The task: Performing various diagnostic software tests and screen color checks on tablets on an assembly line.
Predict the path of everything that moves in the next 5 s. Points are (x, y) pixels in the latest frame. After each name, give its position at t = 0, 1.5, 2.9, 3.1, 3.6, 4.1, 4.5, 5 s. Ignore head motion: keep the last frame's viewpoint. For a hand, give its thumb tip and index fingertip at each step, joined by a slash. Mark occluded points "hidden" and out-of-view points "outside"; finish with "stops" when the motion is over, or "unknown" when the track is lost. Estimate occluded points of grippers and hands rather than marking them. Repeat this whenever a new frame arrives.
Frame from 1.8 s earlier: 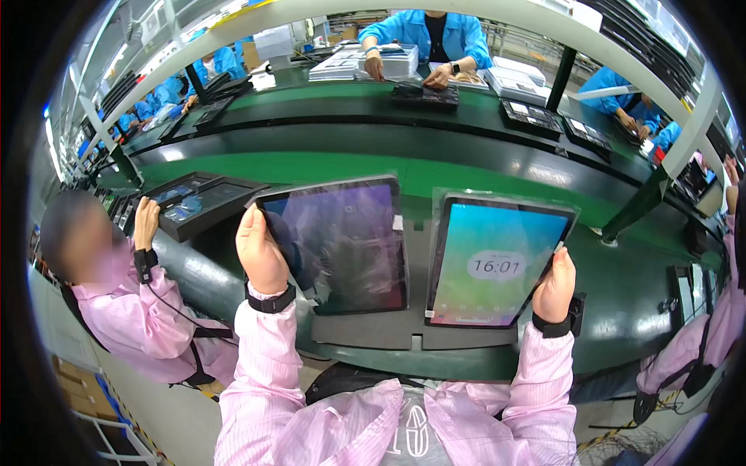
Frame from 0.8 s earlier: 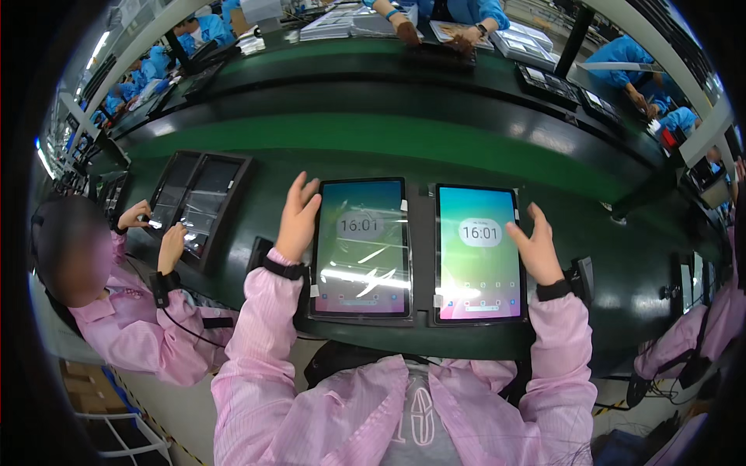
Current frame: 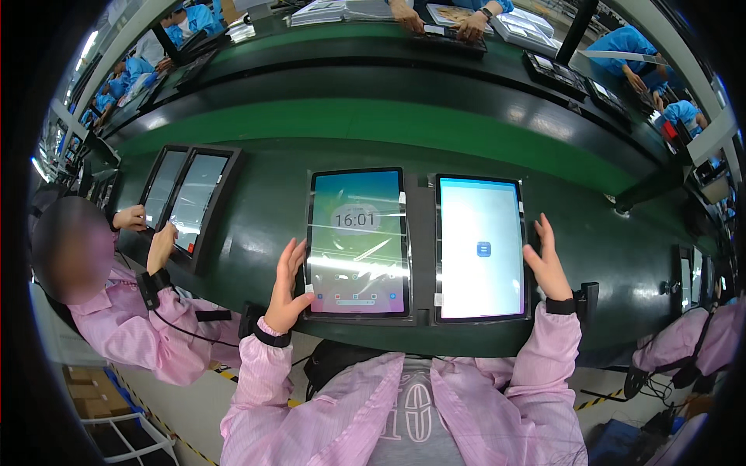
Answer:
left hand: (317, 295)/(294, 239) (354, 248)/(365, 216) (308, 272)/(321, 240) (300, 272)/(311, 240) (356, 240)/(383, 208) (355, 237)/(379, 202) (348, 232)/(370, 196) (317, 189)/(308, 162)
right hand: (522, 248)/(543, 214) (499, 228)/(524, 182) (452, 303)/(468, 254) (444, 301)/(458, 250) (496, 267)/(521, 229) (488, 271)/(506, 233) (501, 260)/(509, 226) (529, 237)/(531, 205)

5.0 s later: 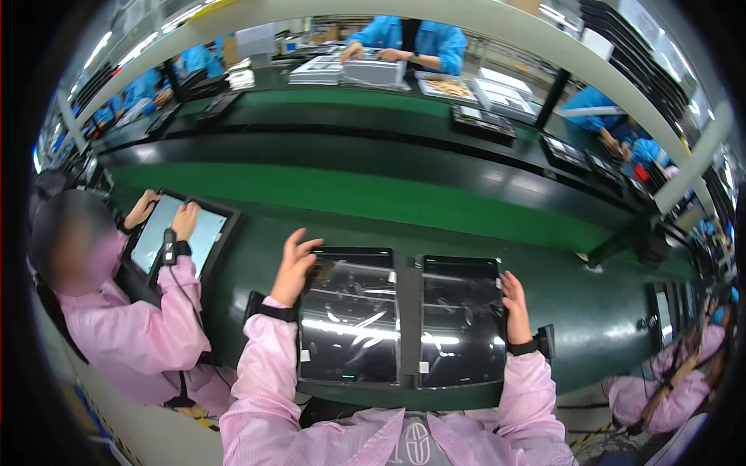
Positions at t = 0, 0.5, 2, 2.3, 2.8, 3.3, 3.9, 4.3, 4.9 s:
right hand: (505, 301)/(506, 272) (499, 272)/(498, 251) (481, 268)/(486, 259) (484, 268)/(487, 259) (427, 346)/(424, 306) (446, 342)/(452, 303) (444, 356)/(453, 321) (457, 380)/(469, 317) (453, 379)/(467, 320)

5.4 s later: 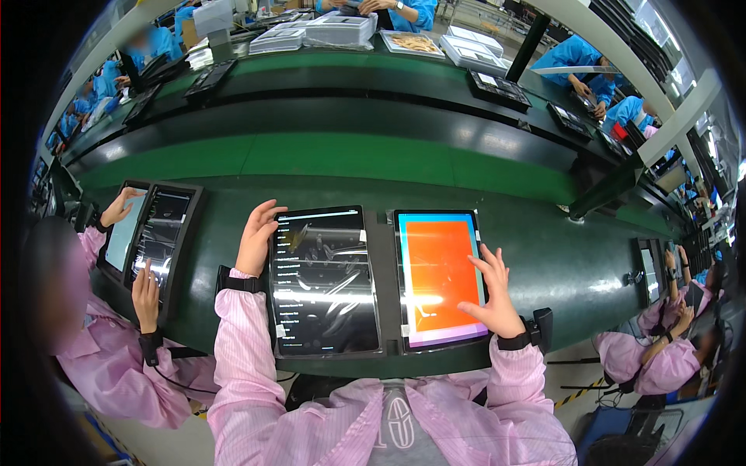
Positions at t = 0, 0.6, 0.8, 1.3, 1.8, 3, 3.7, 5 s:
right hand: (454, 309)/(467, 262) (446, 330)/(451, 278) (445, 321)/(455, 268) (454, 303)/(464, 265) (460, 298)/(466, 269) (479, 274)/(484, 224) (469, 252)/(475, 207) (454, 232)/(460, 216)

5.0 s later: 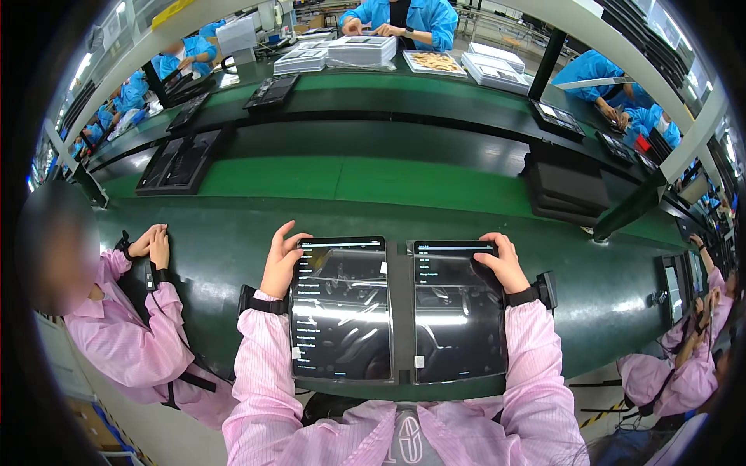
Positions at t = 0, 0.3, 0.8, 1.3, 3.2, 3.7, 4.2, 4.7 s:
left hand: (299, 254)/(294, 221) (299, 254)/(292, 220) (299, 252)/(293, 223) (291, 277)/(274, 242) (299, 358)/(282, 308) (302, 302)/(289, 253) (298, 298)/(288, 255) (301, 359)/(289, 308)
right hand: (476, 257)/(483, 241) (477, 257)/(483, 242) (480, 250)/(483, 242) (473, 281)/(490, 239) (429, 371)/(424, 308) (438, 322)/(447, 265) (438, 326)/(446, 263) (428, 373)/(423, 304)

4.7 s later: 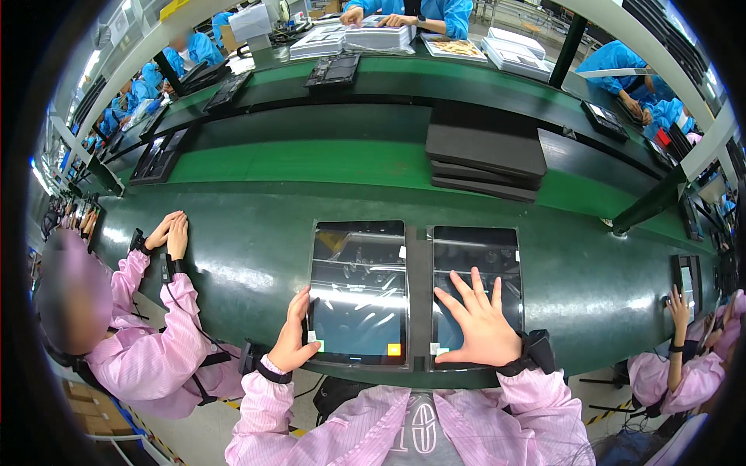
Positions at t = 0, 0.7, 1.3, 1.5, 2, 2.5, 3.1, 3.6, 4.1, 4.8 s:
left hand: (316, 343)/(306, 292) (313, 287)/(300, 248) (303, 290)/(289, 253) (309, 288)/(295, 251) (354, 264)/(373, 232) (360, 266)/(378, 231) (353, 270)/(373, 230) (301, 285)/(285, 251) (313, 325)/(294, 280) (312, 344)/(298, 295)
right hand: (442, 361)/(440, 292) (454, 318)/(460, 264) (497, 278)/(518, 231) (495, 282)/(509, 240) (487, 278)/(505, 241) (480, 278)/(497, 245) (480, 280)/(500, 240) (483, 278)/(506, 238) (492, 277)/(512, 238) (458, 355)/(482, 291)

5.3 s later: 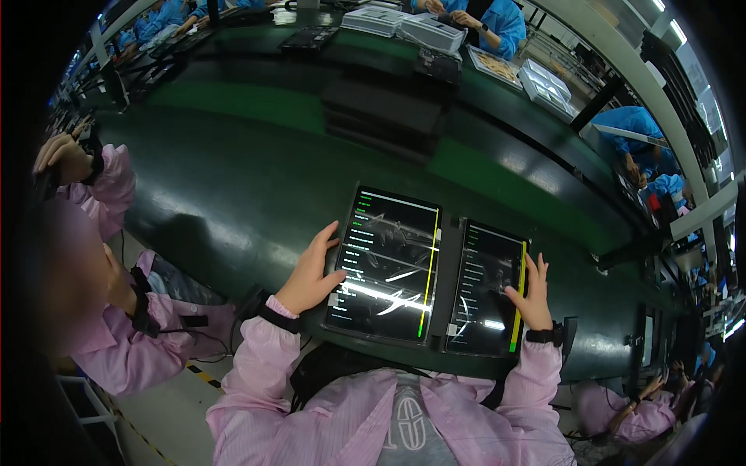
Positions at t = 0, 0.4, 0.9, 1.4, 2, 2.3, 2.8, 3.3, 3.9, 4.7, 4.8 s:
tablet with protective film: (387, 264) (387, 264) (387, 264) (387, 264) (387, 264) (387, 264) (387, 264) (347, 263) (226, 198) (205, 177) (205, 177)
tablet with protective film: (488, 289) (488, 289) (488, 289) (488, 289) (488, 289) (488, 289) (488, 289) (456, 290) (315, 244) (273, 205) (273, 205)
black foam tablet tray: (446, 280) (446, 280) (446, 280) (446, 280) (446, 280) (446, 280) (446, 280) (405, 276) (267, 218) (237, 190) (237, 190)
left hand: (343, 274)/(334, 223) (346, 260)/(353, 210) (342, 258)/(349, 209) (321, 282)/(321, 237) (420, 364)/(444, 341) (399, 342)/(412, 311) (280, 278)/(276, 255) (299, 316)/(266, 297) (221, 296)/(219, 278) (429, 377)/(438, 370) (424, 375)/(435, 362)
right hand: (505, 292)/(528, 256) (513, 282)/(523, 252) (507, 287)/(511, 258) (535, 308)/(533, 273) (502, 289)/(515, 262) (505, 279)/(503, 256) (500, 273)/(494, 254) (514, 269)/(511, 248) (370, 283)/(373, 244) (353, 387)/(320, 366) (357, 394)/(319, 374)

